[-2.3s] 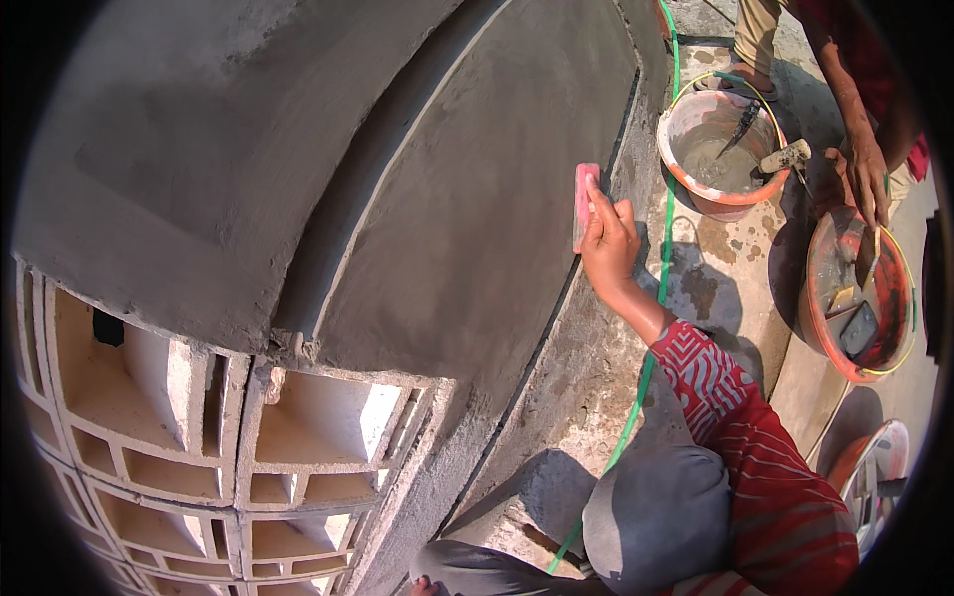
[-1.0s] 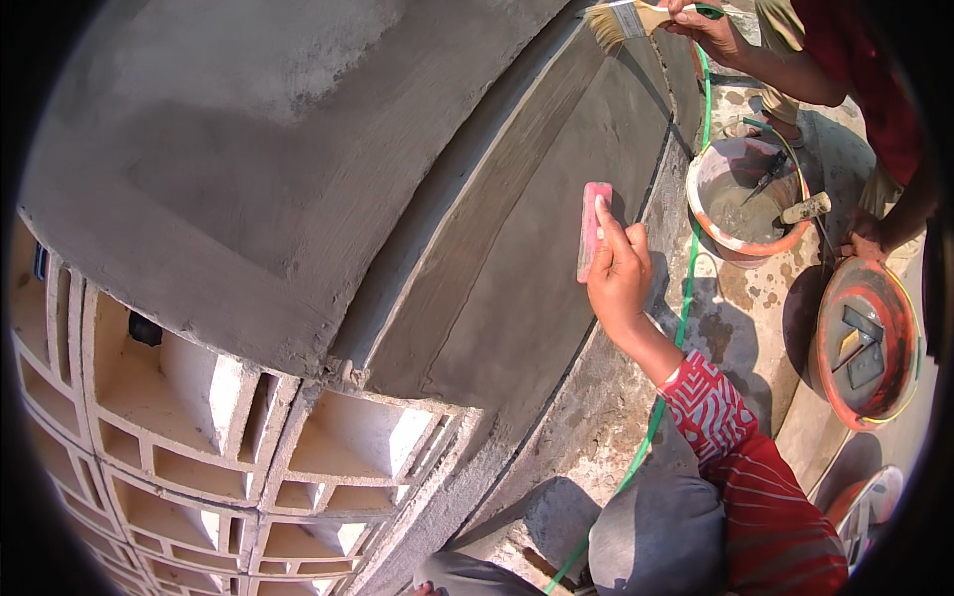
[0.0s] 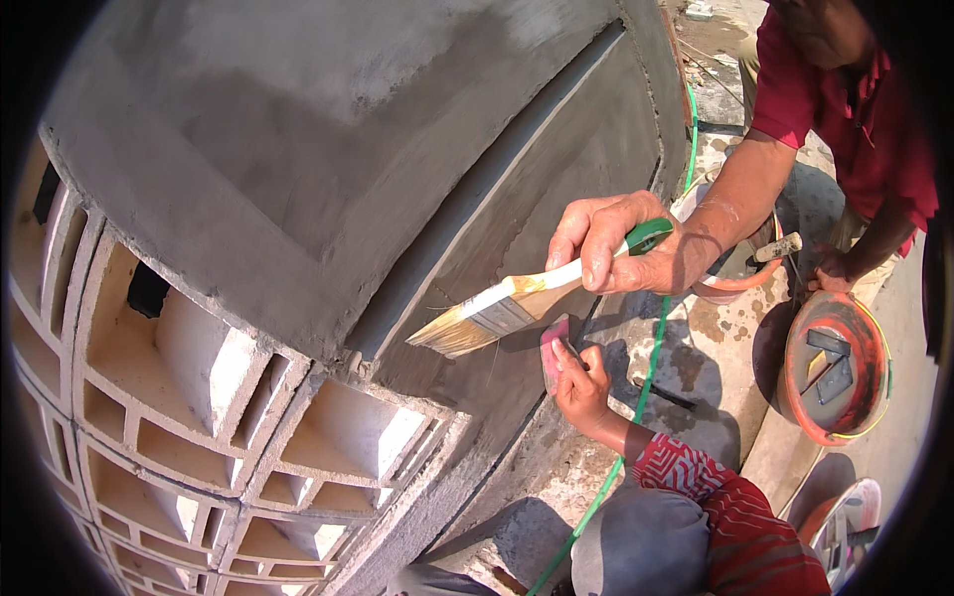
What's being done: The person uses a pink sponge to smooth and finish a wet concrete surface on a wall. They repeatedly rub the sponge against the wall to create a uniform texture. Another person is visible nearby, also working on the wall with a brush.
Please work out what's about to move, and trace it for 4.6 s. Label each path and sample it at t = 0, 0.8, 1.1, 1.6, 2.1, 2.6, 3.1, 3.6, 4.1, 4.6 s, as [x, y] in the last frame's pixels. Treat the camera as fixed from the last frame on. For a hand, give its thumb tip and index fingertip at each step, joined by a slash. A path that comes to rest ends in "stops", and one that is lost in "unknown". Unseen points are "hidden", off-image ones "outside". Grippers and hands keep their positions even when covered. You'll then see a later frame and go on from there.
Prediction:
pink sponge float: [556, 353] [539, 356] [524, 374] [543, 335] [517, 298] [493, 384] [552, 296] [469, 339] [512, 349] [547, 260]
right hand: [568, 365]/[555, 347] [554, 365]/[543, 338] [539, 387]/[525, 359] [550, 350]/[532, 324] [526, 322]/[511, 283] [509, 397]/[478, 391] [562, 310]/[548, 276] [492, 364]/[450, 346] [530, 355]/[503, 337] [560, 269]/[546, 234]

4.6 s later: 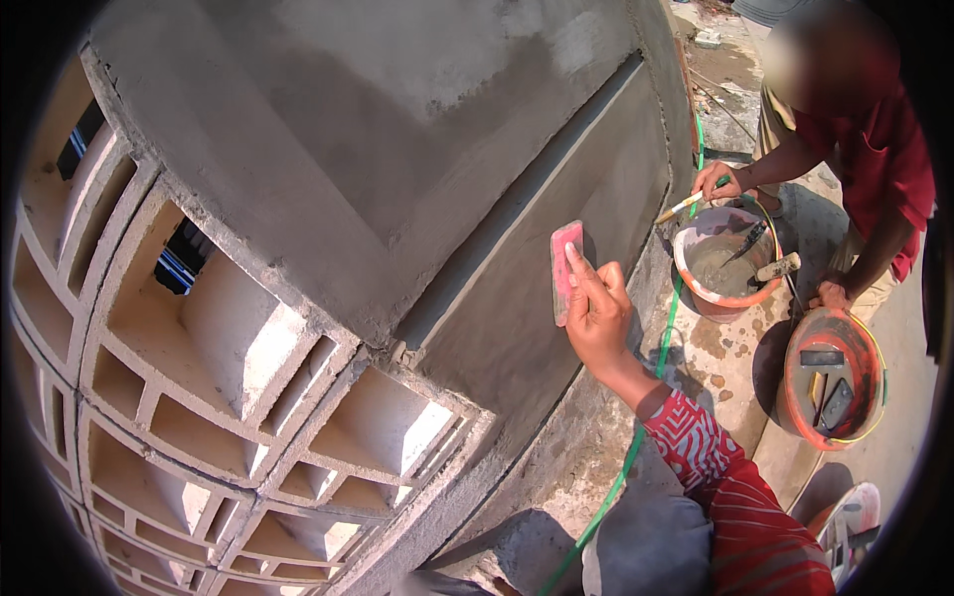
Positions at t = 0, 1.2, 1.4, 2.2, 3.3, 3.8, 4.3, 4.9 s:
pink sponge float: [568, 273] [506, 310] [529, 345] [559, 300] [578, 251] [568, 196] [555, 288] [596, 180]
left hand: outside outside outside outside outside outside outside/[652, 570] [818, 502]/[828, 461]
right hand: [579, 281]/[568, 248] [524, 332]/[494, 298] [545, 358]/[515, 337] [570, 314]/[555, 283] [587, 265]/[576, 234] [577, 208]/[572, 169] [567, 306]/[548, 279] [610, 196]/[602, 149]

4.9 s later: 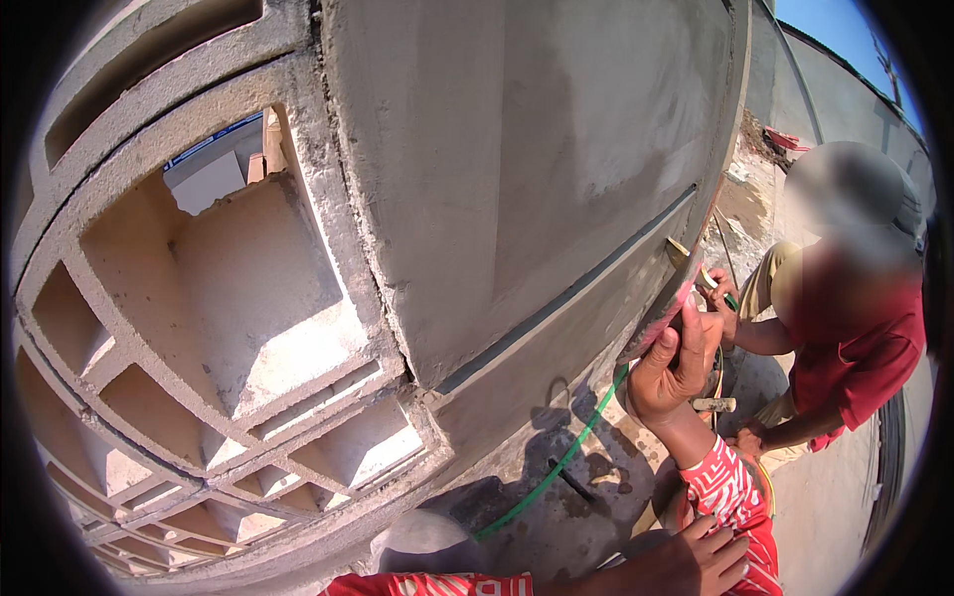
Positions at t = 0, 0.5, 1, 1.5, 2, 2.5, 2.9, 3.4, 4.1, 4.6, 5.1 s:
pink sponge float: [662, 308] [530, 427] [469, 434] [485, 469] [622, 448] [603, 464] [617, 448] [604, 432] [618, 429] [595, 425] [535, 381]
left hand: [721, 591]/[734, 566] outside outside outside outside outside outside outside outside outside outside
right hand: [663, 325]/[682, 290] [534, 437]/[548, 411] [474, 449]/[494, 418] [482, 485]/[502, 460] [628, 450]/[640, 421] [614, 466]/[626, 434] [617, 458]/[636, 427] [602, 443]/[621, 413] [621, 436]/[636, 408] [601, 432]/[614, 405] [532, 393]/[552, 363]

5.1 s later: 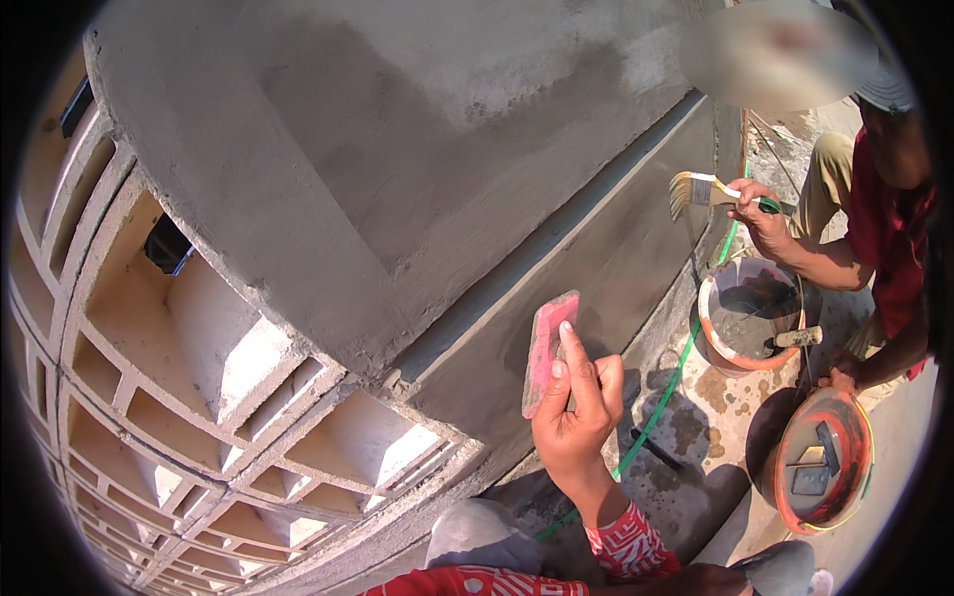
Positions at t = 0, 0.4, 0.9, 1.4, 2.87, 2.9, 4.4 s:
pink sponge float: [550, 352] [553, 349] [492, 373] [532, 398] [519, 321] [520, 345] [609, 331]
right hand: [554, 366]/[562, 328] [557, 363]/[560, 327] [502, 403]/[487, 371] [536, 414]/[533, 388] [533, 351]/[540, 311] [523, 372]/[526, 335] [615, 337]/[626, 311]

